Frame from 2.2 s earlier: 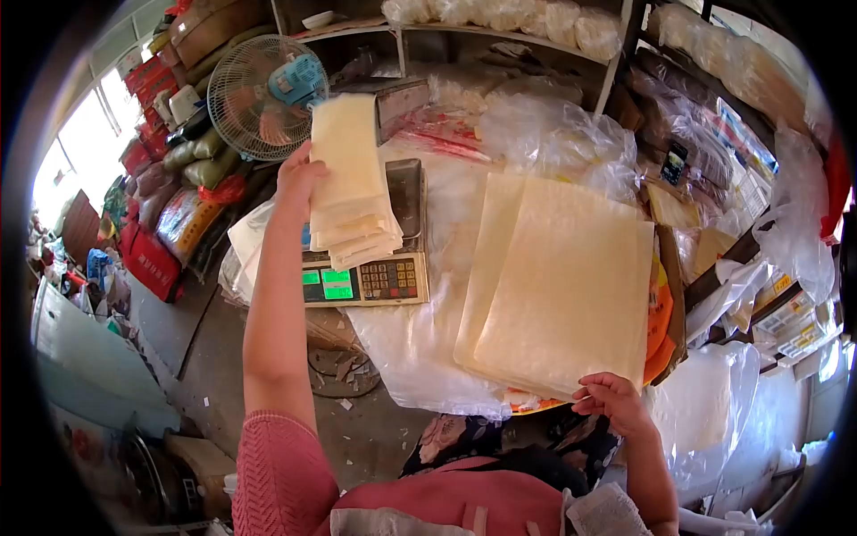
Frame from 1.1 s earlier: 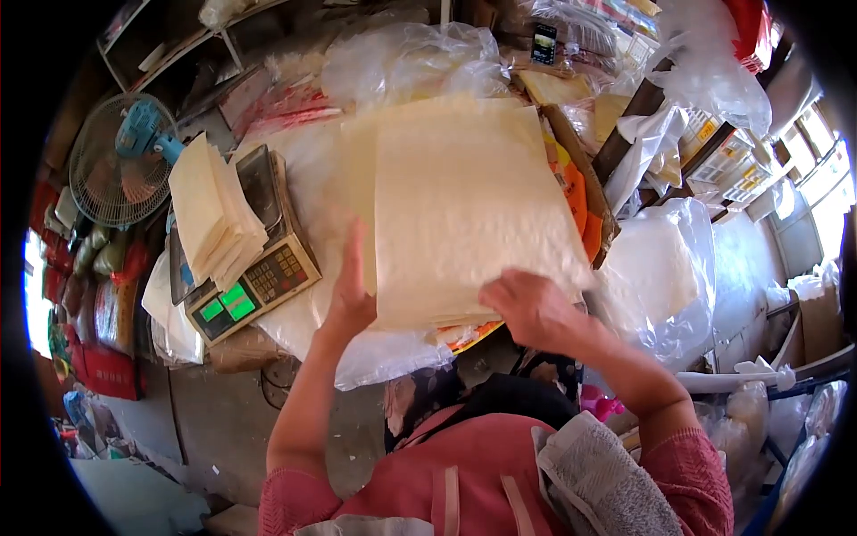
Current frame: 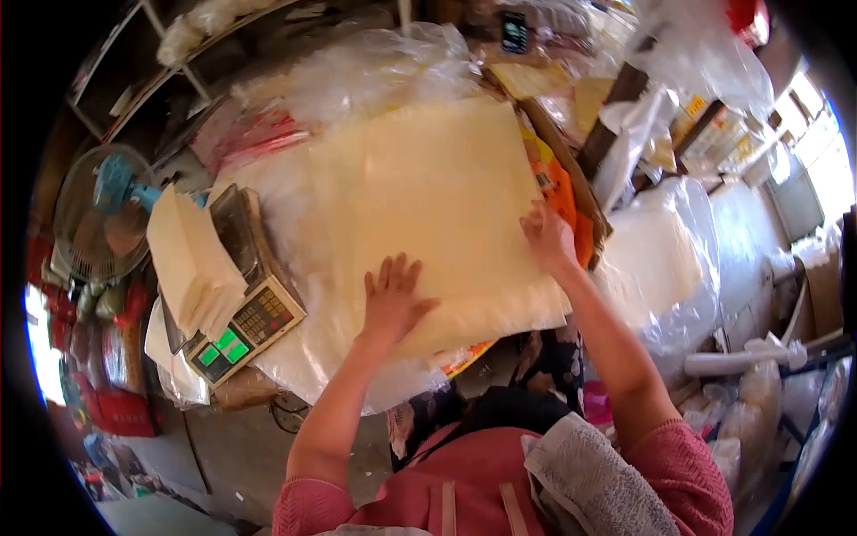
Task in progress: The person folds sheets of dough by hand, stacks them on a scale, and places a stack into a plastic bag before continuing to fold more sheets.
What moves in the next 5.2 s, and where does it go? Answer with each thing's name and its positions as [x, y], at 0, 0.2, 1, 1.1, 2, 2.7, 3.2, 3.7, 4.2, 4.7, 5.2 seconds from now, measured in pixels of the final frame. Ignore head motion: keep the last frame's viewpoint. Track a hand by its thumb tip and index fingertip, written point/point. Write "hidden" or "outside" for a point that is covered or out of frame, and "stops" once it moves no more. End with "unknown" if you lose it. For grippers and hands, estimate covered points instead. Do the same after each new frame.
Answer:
pale yellow dough sheet: [442, 234] [455, 239] [452, 223] [454, 222] hidden [457, 221] [456, 221] [336, 211] [432, 255] [436, 260] [429, 222]
left hand: [430, 300]/[413, 261] [431, 302]/[420, 265] [445, 300]/[436, 263] [448, 300]/[437, 263] unknown
right hand: [527, 219]/[534, 212] [585, 283]/[580, 269] [543, 383]/[546, 371] [533, 379]/[537, 369] [532, 372]/[536, 374] [593, 360]/[592, 356] [528, 292]/[512, 288] [458, 286]/[406, 257] [502, 289]/[498, 278] [476, 296]/[473, 234] [484, 216]/[493, 218]

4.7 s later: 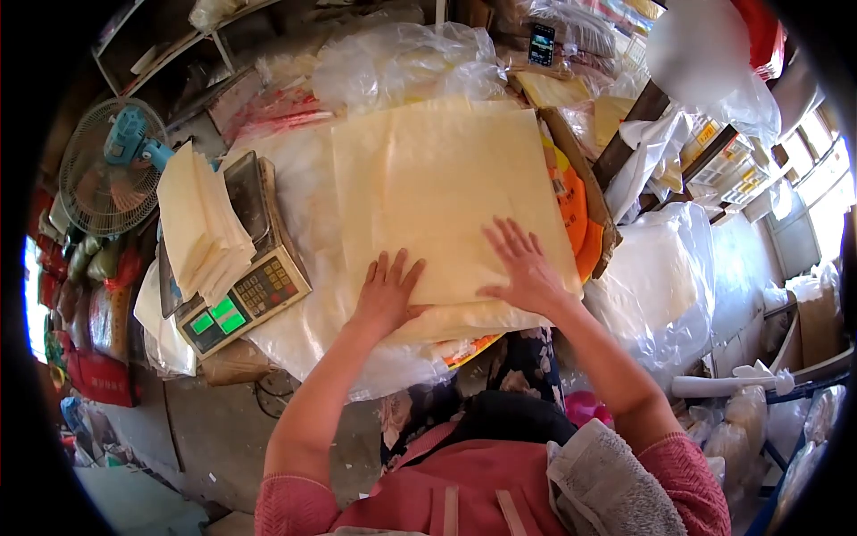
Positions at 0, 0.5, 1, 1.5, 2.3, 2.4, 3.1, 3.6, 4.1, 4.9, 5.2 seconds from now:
pale yellow dough sheet: [453, 248] [447, 212] [451, 213] [361, 213] [202, 201] [199, 198] [190, 199] stops
pale yellow dough sheet: hidden hidden hidden [440, 208] [446, 232] [452, 227] [465, 229] [457, 215] [467, 218] [463, 278] [462, 254]
left hand: [421, 308]/[420, 262] [389, 213]/[378, 209] [436, 218]/[414, 192] [365, 260]/[311, 219] [206, 223]/[211, 190] [202, 223]/[208, 190] [380, 337]/[378, 308] [443, 288]/[440, 241] [438, 284]/[445, 248] [399, 331]/[409, 321] [411, 271]/[388, 243]
right hand: [489, 288]/[493, 226] [503, 212]/[509, 216] [497, 205]/[509, 206] [468, 322]/[457, 314] [493, 324]/[485, 300] [488, 328]/[479, 308] [528, 351]/[521, 333] [496, 183]/[500, 177] [500, 282]/[481, 290] [521, 323]/[512, 311] [518, 272]/[537, 284]

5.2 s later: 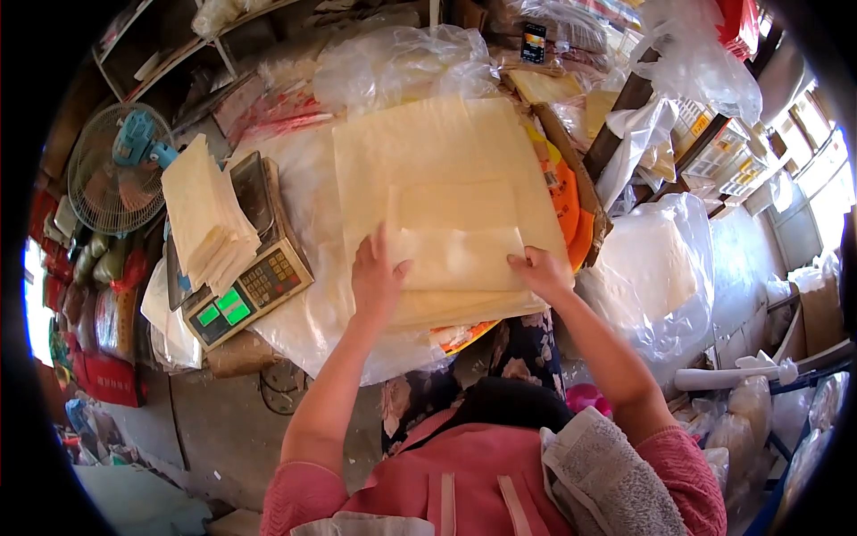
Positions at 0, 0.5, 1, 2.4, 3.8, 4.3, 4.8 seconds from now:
pale yellow dough sheet: [455, 241] [455, 234] [460, 237] [175, 175] [194, 195] stops
pale yellow dough sheet: hidden hidden hidden [404, 210] [428, 182] [429, 211] [438, 217]
left hand: [407, 258]/[385, 232] [403, 282]/[415, 256] [426, 233]/[411, 208] [166, 213]/[146, 193] [360, 288]/[348, 257] [365, 291]/[365, 279] [426, 286]/[418, 246]
right hand: [510, 259]/[530, 271] [505, 292]/[493, 243] [511, 231]/[523, 236] [414, 253]/[411, 233] [478, 248]/[463, 241] [524, 257]/[536, 243] [460, 169]/[460, 164]

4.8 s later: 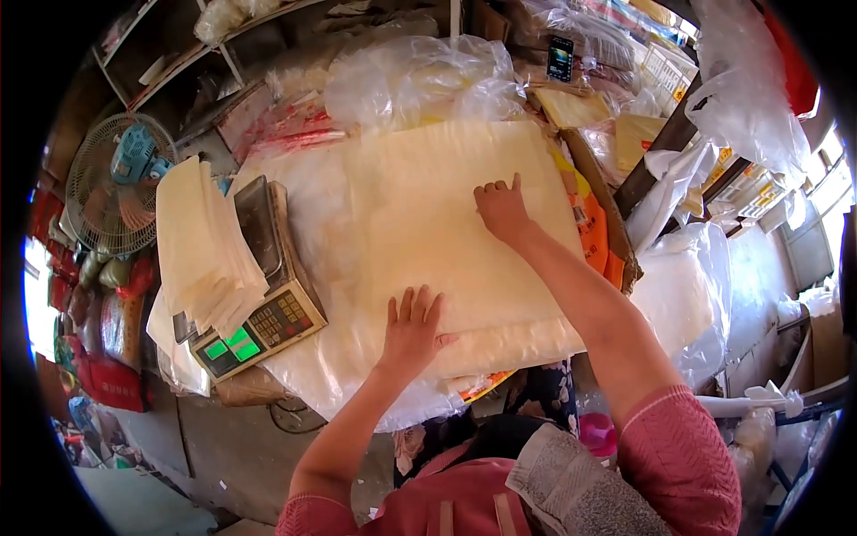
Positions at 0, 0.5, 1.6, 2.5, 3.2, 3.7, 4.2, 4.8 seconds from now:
pale yellow dough sheet: [462, 261] [472, 268] [468, 277] [461, 264] [473, 267] [271, 220] [188, 226] [184, 228]
pale yellow dough sheet: hidden hidden hidden hidden hidden [450, 263] [450, 263] [427, 261]
left hand: [446, 335]/[440, 295] [445, 342]/[456, 301] [450, 339]/[439, 298] [412, 260]/[388, 244] [425, 288]/[385, 263] [257, 291]/[208, 242] [154, 256]/[135, 241] [418, 406]/[425, 401]
right hand: [485, 204]/[485, 198] [547, 275]/[532, 270] [525, 300]/[537, 279] [528, 255]/[542, 270] [536, 266]/[540, 272] [510, 380]/[500, 374] [492, 354]/[490, 345] [464, 366]/[460, 358]

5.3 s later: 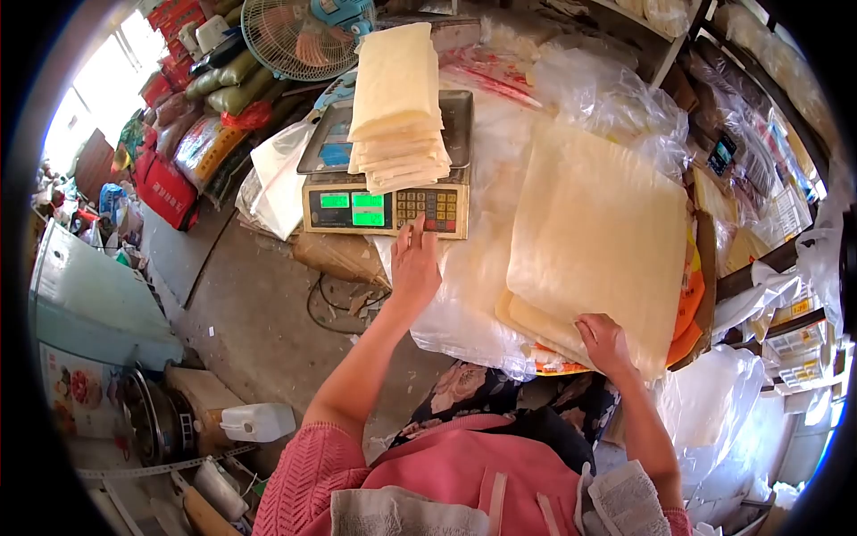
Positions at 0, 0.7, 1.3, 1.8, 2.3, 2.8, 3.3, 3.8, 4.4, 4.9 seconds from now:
pale yellow dough sheet: [600, 241] [602, 221] [606, 245] [605, 248] [611, 253] stops
stack of folded dough sheets: [399, 111] [399, 111] [399, 111] [401, 109] [420, 127] [458, 145] [611, 260] [611, 261] [609, 258] [635, 229]
left hand: [424, 257]/[432, 238] [445, 253]/[455, 231] [488, 274]/[491, 243] [353, 164]/[380, 161] [367, 190]/[390, 172] [445, 219]/[431, 190] [605, 260]/[580, 242] [609, 279]/[585, 213] [594, 215]/[585, 225] [607, 216]/[619, 212]
right hand: [582, 325]/[582, 321] [606, 297]/[607, 293] [611, 348]/[610, 342] [593, 348]/[596, 331] [479, 85]/[516, 48] [492, 162]/[519, 119] [646, 292]/[650, 276] [628, 274]/[670, 266] [674, 264]/[660, 260] [676, 263]/[667, 241]

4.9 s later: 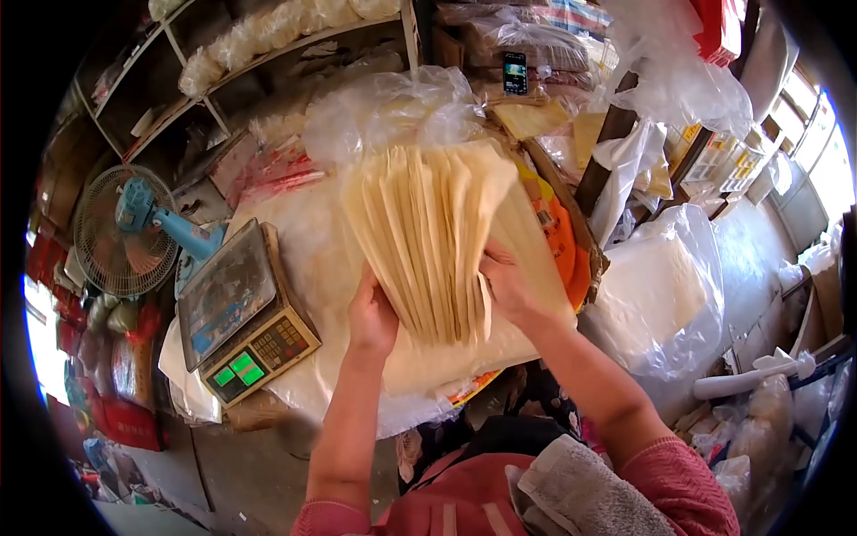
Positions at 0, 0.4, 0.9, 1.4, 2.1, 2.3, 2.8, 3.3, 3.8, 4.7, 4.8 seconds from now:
stack of folded dough sheets: [428, 239] [426, 235] [433, 244] [447, 236] [449, 255] [450, 243] [445, 260] stops
clear plastic bag: hidden hidden hidden hidden [753, 172] [725, 192] [622, 272] [551, 368] [496, 425] [500, 386] [504, 384]
left hand: [372, 266]/[389, 246] [369, 268]/[387, 252] [389, 276]/[415, 264] [442, 263]/[443, 247] [487, 312]/[475, 272] [489, 309]/[478, 269] [480, 298]/[468, 259] [512, 360]/[509, 337] [473, 403]/[460, 360] [435, 391]/[424, 365] [429, 384]/[416, 359]
right hand: [473, 246]/[457, 228] [471, 271]/[463, 234] [455, 279]/[436, 253] [445, 329]/[435, 304] [770, 143]/[770, 136] [747, 152]/[739, 160] [623, 233]/[624, 238] [604, 368]/[601, 361] [524, 394]/[527, 386] [593, 351]/[575, 340] [593, 337]/[583, 325]

